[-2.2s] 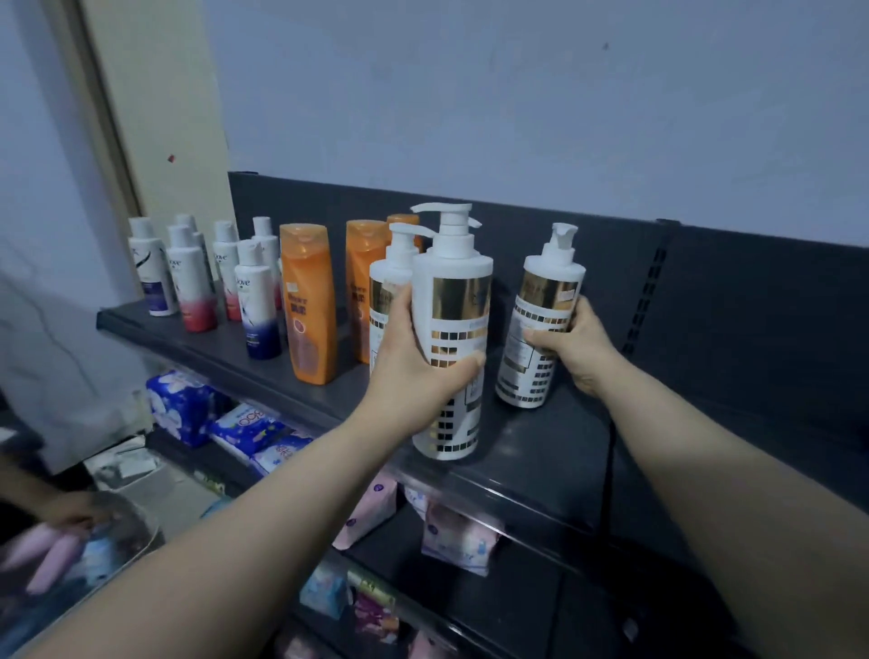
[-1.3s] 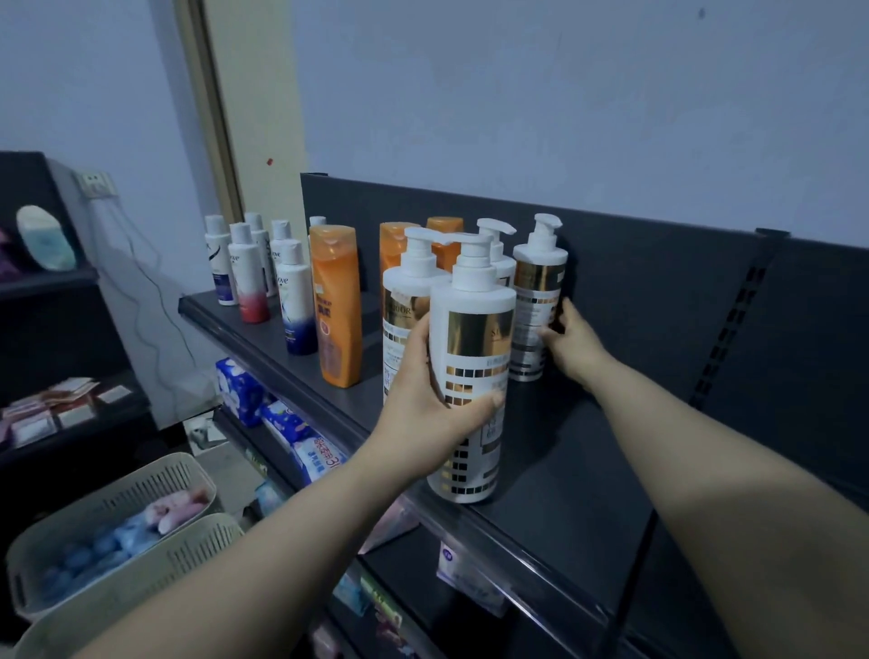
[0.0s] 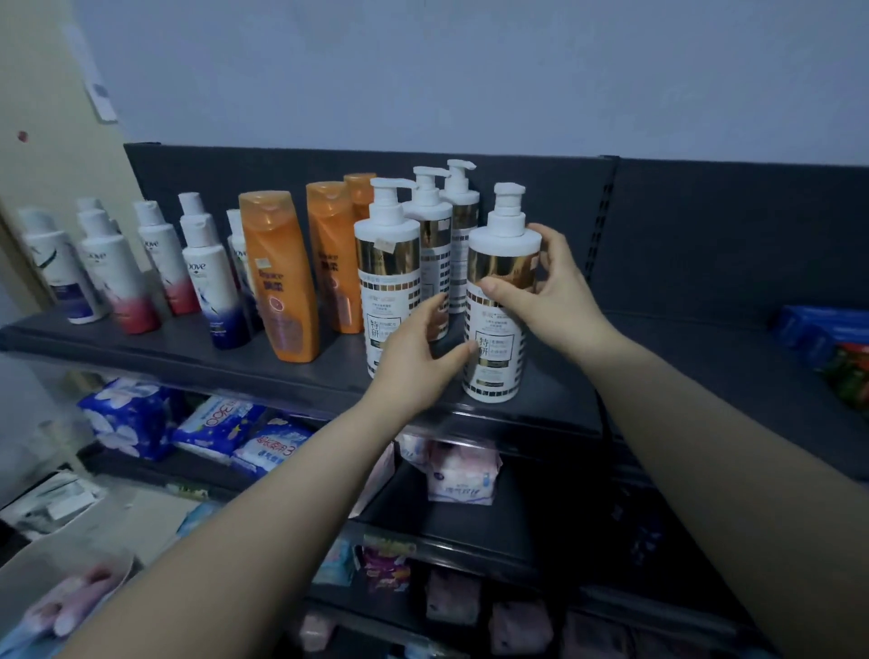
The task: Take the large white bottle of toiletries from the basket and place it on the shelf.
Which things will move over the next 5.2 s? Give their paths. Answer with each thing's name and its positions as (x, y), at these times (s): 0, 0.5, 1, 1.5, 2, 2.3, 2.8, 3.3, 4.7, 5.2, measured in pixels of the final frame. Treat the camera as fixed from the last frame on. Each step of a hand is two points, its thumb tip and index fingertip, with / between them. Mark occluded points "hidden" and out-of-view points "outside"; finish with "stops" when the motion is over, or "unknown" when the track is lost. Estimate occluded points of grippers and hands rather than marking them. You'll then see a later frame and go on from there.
white and gold pump bottle: hidden hidden outside outside outside outside outside outside (655, 457) (546, 350)
white and gold pump bottle: hidden hidden outside outside outside outside outside outside outside (755, 381)
left hand: (479, 342)/(452, 294) (529, 413)/(504, 342) outside outside outside outside outside outside (809, 509)/(680, 414) (622, 353)/(541, 302)
right hand: (481, 284)/(519, 225) (574, 408)/(614, 349) outside outside outside outside outside outside outside (710, 359)/(767, 305)

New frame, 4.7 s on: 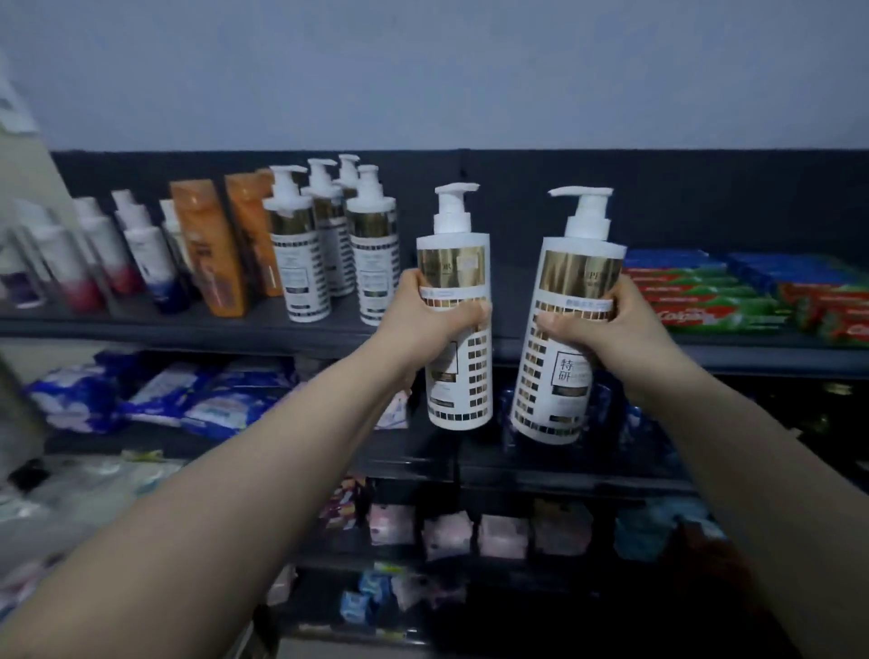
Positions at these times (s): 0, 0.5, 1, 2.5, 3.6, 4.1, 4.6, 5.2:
white and gold pump bottle: (455, 319) (394, 269) (360, 263) (427, 264) (441, 227) (423, 224) stops
white and gold pump bottle: (568, 333) (491, 263) (445, 236) (406, 237) stops
left hand: (489, 306)/(448, 282) (418, 253)/(380, 233) (389, 246)/(349, 223) (459, 261)/(402, 229) (403, 262)/(356, 234) (401, 263)/(355, 234) (401, 268)/(354, 233) (446, 343)/(425, 297)
right hand: (538, 319)/(569, 282) (465, 252)/(502, 224) (422, 232)/(450, 206) (419, 246)/(418, 216) (435, 225)/(442, 197) (415, 248)/(422, 227) (432, 246)/(444, 220) (486, 335)/(496, 294)

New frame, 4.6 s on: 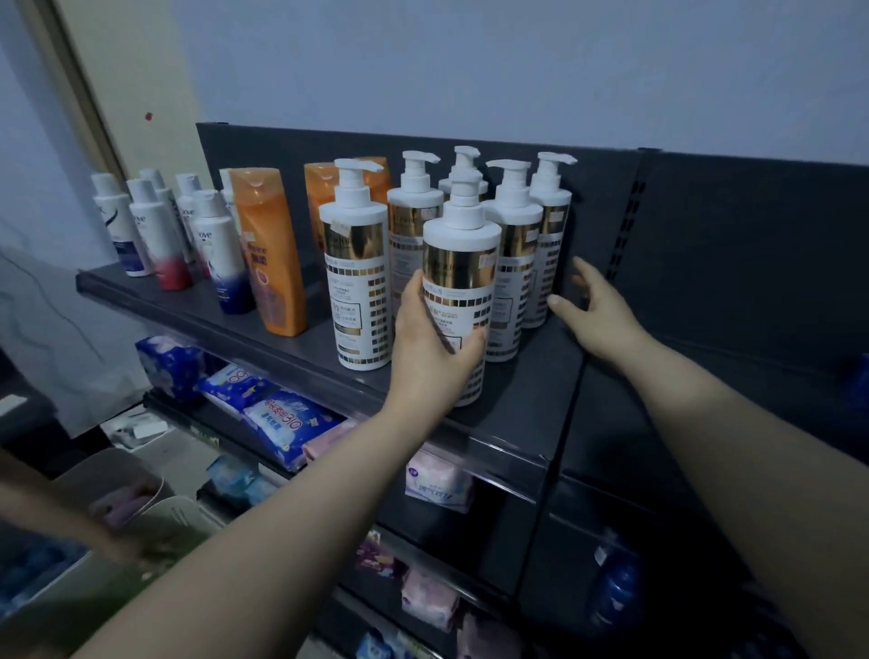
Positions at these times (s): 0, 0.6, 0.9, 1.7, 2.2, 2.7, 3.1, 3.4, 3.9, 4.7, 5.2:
white and gold pump bottle: hidden hidden outside outside outside outside outside outside outside (543, 349) (575, 335)
white and gold pump bottle: hidden hidden outside outside outside outside outside hidden outside (726, 477) (726, 331)
left hand: (483, 332)/(426, 267) (517, 498)/(501, 402) outside/(674, 639) outside outside outside outside outside outside (541, 432)/(508, 331) (588, 391)/(552, 318)
right hand: (548, 295)/(578, 255) (595, 511)/(636, 435) outside unknown

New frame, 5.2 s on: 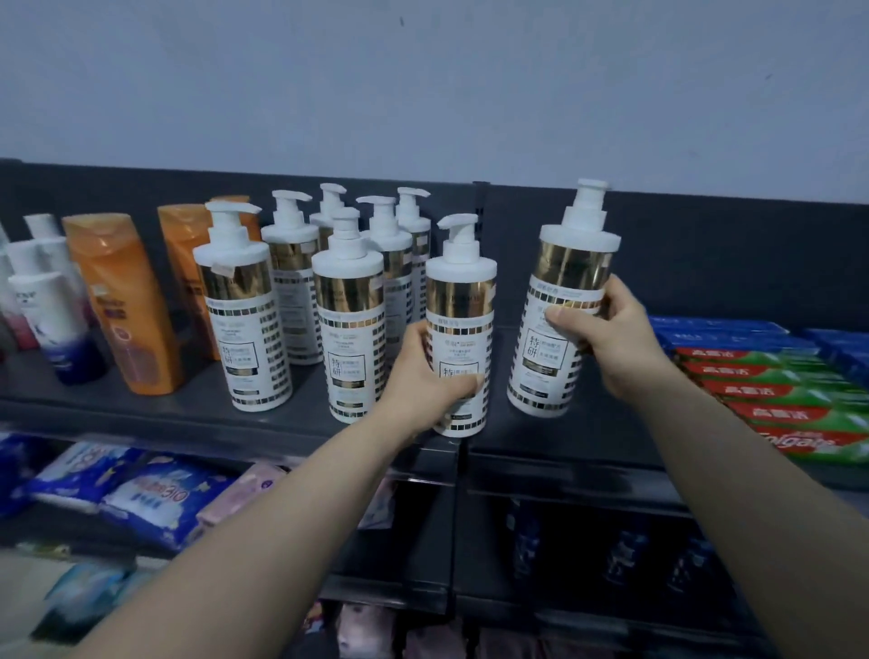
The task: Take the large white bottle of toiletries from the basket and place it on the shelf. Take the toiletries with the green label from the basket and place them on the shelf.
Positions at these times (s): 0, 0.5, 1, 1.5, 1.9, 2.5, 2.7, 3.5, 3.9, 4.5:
white and gold pump bottle: (561, 312) (525, 310) (512, 297) (500, 271) (493, 221) stops
left hand: (479, 379)/(440, 325) (492, 391)/(453, 333) (444, 382)/(419, 344) (425, 396)/(413, 363) (449, 417)/(420, 365) outside/(583, 609) outside outside outside outside
right hand: (547, 315)/(561, 282) (510, 320)/(520, 287) (488, 351)/(495, 306) (479, 343)/(483, 307) (523, 371)/(540, 319) outside/(747, 658) outside outside outside outside

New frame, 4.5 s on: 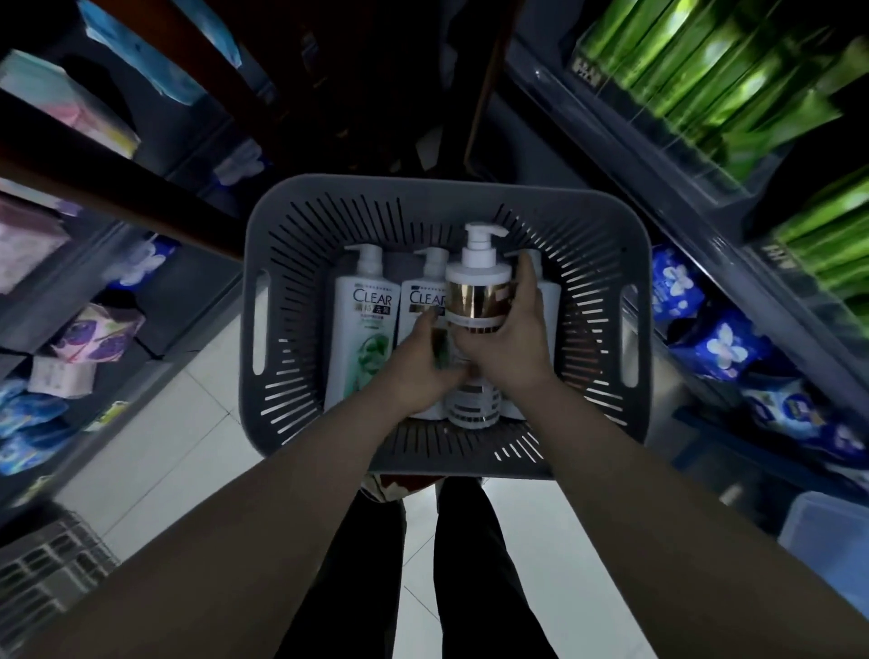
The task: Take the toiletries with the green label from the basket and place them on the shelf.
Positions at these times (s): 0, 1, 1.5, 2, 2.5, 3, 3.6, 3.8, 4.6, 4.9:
white and gold pump bottle: (477, 333) (352, 313) hidden hidden hidden hidden hidden hidden hidden hidden
green-label Clear shampoo bottle: (545, 319) (494, 329) (361, 245) hidden hidden hidden hidden hidden hidden hidden
left hand: (482, 374)/(450, 308) (386, 357)/(340, 294) unknown
right hand: (443, 326)/(520, 250) (465, 340)/(516, 297) unknown

